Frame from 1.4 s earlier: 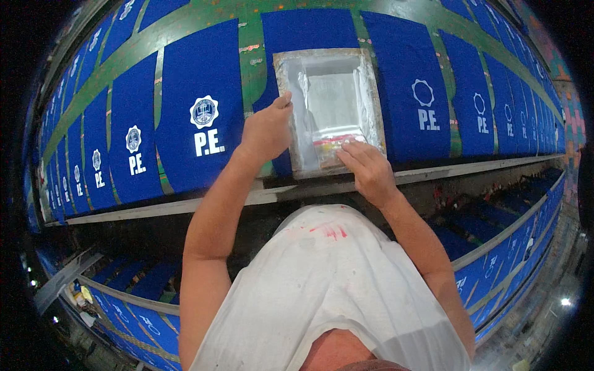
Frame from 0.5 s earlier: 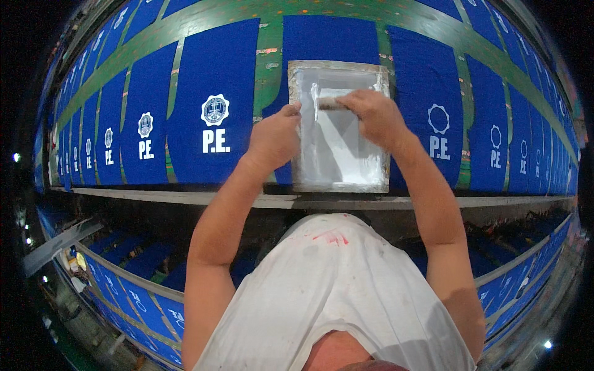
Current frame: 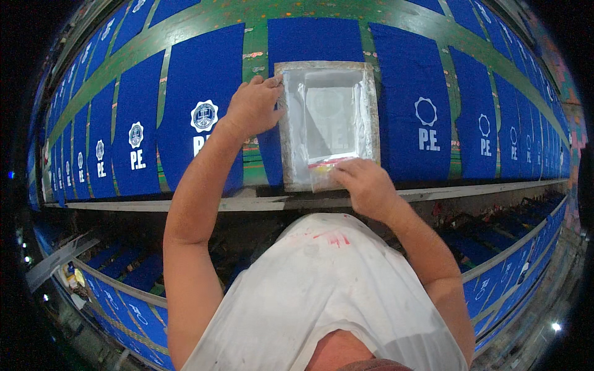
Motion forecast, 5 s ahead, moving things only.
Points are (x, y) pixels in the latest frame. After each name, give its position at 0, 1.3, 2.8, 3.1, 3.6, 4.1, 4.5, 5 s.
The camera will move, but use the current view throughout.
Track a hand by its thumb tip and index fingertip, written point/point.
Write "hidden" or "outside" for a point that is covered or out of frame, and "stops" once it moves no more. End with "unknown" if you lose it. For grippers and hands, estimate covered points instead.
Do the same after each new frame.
small paint-stained squeegee: (332, 174) (332, 168) (332, 162) (323, 81) (332, 165) (326, 73) (329, 154) (330, 182)
left hand: (277, 109)/(278, 92) (268, 109)/(281, 92) (263, 114)/(280, 94) (261, 113)/(278, 95) (269, 107)/(281, 92) (270, 136)/(276, 117) (290, 149)/(282, 128) (291, 152)/(291, 132)
right hand: (349, 183)/(334, 172) (357, 175)/(344, 163) (354, 165)/(338, 157) (347, 86)/(332, 77) (352, 174)/(336, 165) (347, 78)/(331, 68) (349, 161)/(333, 151) (348, 194)/(347, 171)

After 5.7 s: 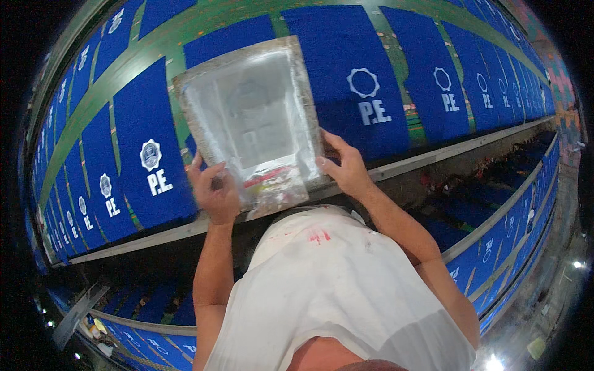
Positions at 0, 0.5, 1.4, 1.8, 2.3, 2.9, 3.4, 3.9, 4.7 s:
wooden screen-printing frame: (251, 125) (365, 99) (365, 108) stops
small paint-stained squeegee: (275, 191) (384, 162) (384, 161) (387, 156) (388, 143) (390, 155) (372, 93) (363, 68) (386, 141)
left hand: (224, 172)/(224, 165) (342, 142)/(347, 138) (342, 138)/(340, 139) (340, 138)/(337, 139) (342, 136)/(330, 110) (338, 114)/(327, 90) (339, 115)/(327, 95) (330, 116)/(328, 97) (320, 112)/(328, 91)
right hand: (316, 161)/(320, 131) (418, 139)/(415, 118) (413, 135)/(411, 119) (409, 171)/(401, 155) (408, 149)/(394, 138) (405, 163)/(391, 153) (386, 103)/(371, 93) (379, 72)/(360, 63) (405, 147)/(391, 136)

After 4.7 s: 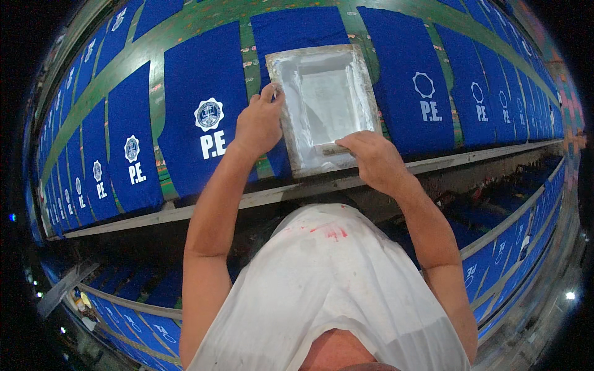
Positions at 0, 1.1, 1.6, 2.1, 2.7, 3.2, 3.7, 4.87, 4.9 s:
small paint-stained squeegee: (336, 147) (321, 76) (339, 156) (318, 67) (334, 124) (331, 122) (321, 89) (337, 166) (337, 165)
left hand: (271, 117)/(282, 95) (267, 126)/(280, 103) (272, 122)/(281, 102) (268, 126)/(281, 101) (266, 125)/(279, 102) (266, 128)/(278, 104) (269, 127)/(277, 104) (294, 141)/(287, 120) (294, 141)/(289, 121)
right hand: (358, 155)/(342, 143) (338, 80)/(318, 72) (353, 163)/(336, 154) (337, 70)/(319, 63) (354, 120)/(338, 114) (349, 129)/(334, 121) (346, 89)/(330, 82) (356, 180)/(342, 163) (356, 181)/(343, 162)

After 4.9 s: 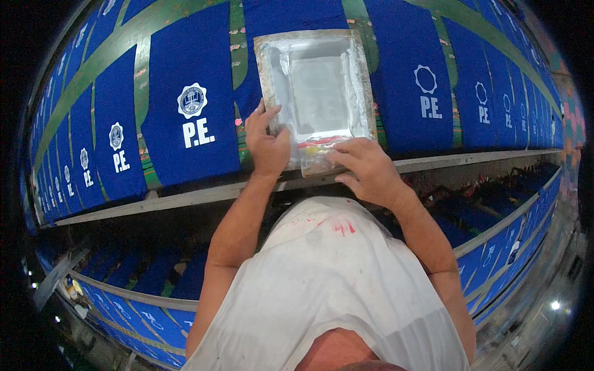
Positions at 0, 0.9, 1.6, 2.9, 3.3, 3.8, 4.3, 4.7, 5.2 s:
wooden screen-printing frame: (316, 98) (364, 82) (425, 95) (418, 96) (426, 96) stops
small paint-stained squeegee: (325, 157) (379, 155) (433, 151) (437, 140) (439, 140) (435, 135) (426, 80) (428, 59) (417, 66)
left hand: (281, 127)/(276, 106) (331, 120)/(332, 117) (406, 123)/(412, 120) (394, 115)/(393, 115) (401, 115)/(397, 86) (404, 116)/(397, 89) (391, 113)/(394, 94) stops
right hand: (344, 175)/(331, 154) (415, 132)/(416, 107) (458, 135)/(455, 119) (443, 151)/(437, 140) (452, 149)/(442, 138) (444, 147)/(437, 136) (432, 91)/(425, 78) (437, 69)/(427, 54) (432, 69)/(417, 61)

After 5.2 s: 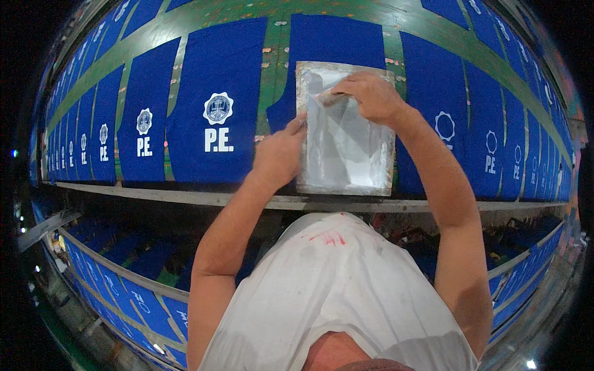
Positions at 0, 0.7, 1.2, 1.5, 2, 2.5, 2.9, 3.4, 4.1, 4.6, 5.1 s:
small paint-stained squeegee: (338, 94) (346, 183) (347, 179) (348, 125) (349, 85) (347, 179) (347, 77) (343, 181) (342, 97) (342, 175) (345, 187)
left hand: (293, 148)/(303, 127) (291, 139)/(305, 121) (289, 143)/(305, 125) (291, 144)/(304, 127) (292, 146)/(303, 127) (294, 145)/(305, 128) (292, 144)/(301, 128) (294, 144)/(301, 130) (296, 143)/(298, 127) (296, 146)/(296, 130) (303, 155)/(299, 133)
right hand: (358, 97)/(337, 88) (356, 195)/(346, 181) (359, 192)/(351, 178) (361, 140)/(351, 126) (365, 91)/(349, 79) (362, 187)/(347, 176) (364, 86)/(353, 72) (362, 188)/(347, 178) (363, 104)/(349, 92) (356, 186)/(348, 173) (392, 104)/(383, 82)

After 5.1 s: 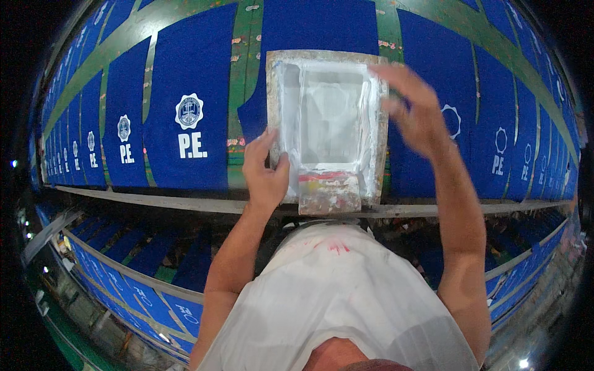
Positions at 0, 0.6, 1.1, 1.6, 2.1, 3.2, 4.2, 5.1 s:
wooden screen-printing frame: (327, 126) (330, 125) (330, 126) (327, 114) (444, 141) (441, 140) (429, 136) (440, 140)
small paint-stained squeegee: (329, 192) (330, 197) (329, 200) (330, 197) (427, 202) (432, 197) (433, 191) (433, 191)
left hand: (283, 157)/(275, 133) (283, 164)/(283, 157) (281, 172)/(283, 173) (273, 157)/(271, 158) (407, 172)/(413, 176) (410, 167)/(410, 168) (397, 155)/(394, 154) (400, 136)/(409, 117)
right hand: (379, 102)/(370, 72) (349, 2)/(326, 23) (437, 59)/(405, 53) (386, 181)/(387, 155) (477, 196)/(471, 174) (475, 188)/(470, 172) (448, 207)/(448, 194) (447, 207)/(444, 194)

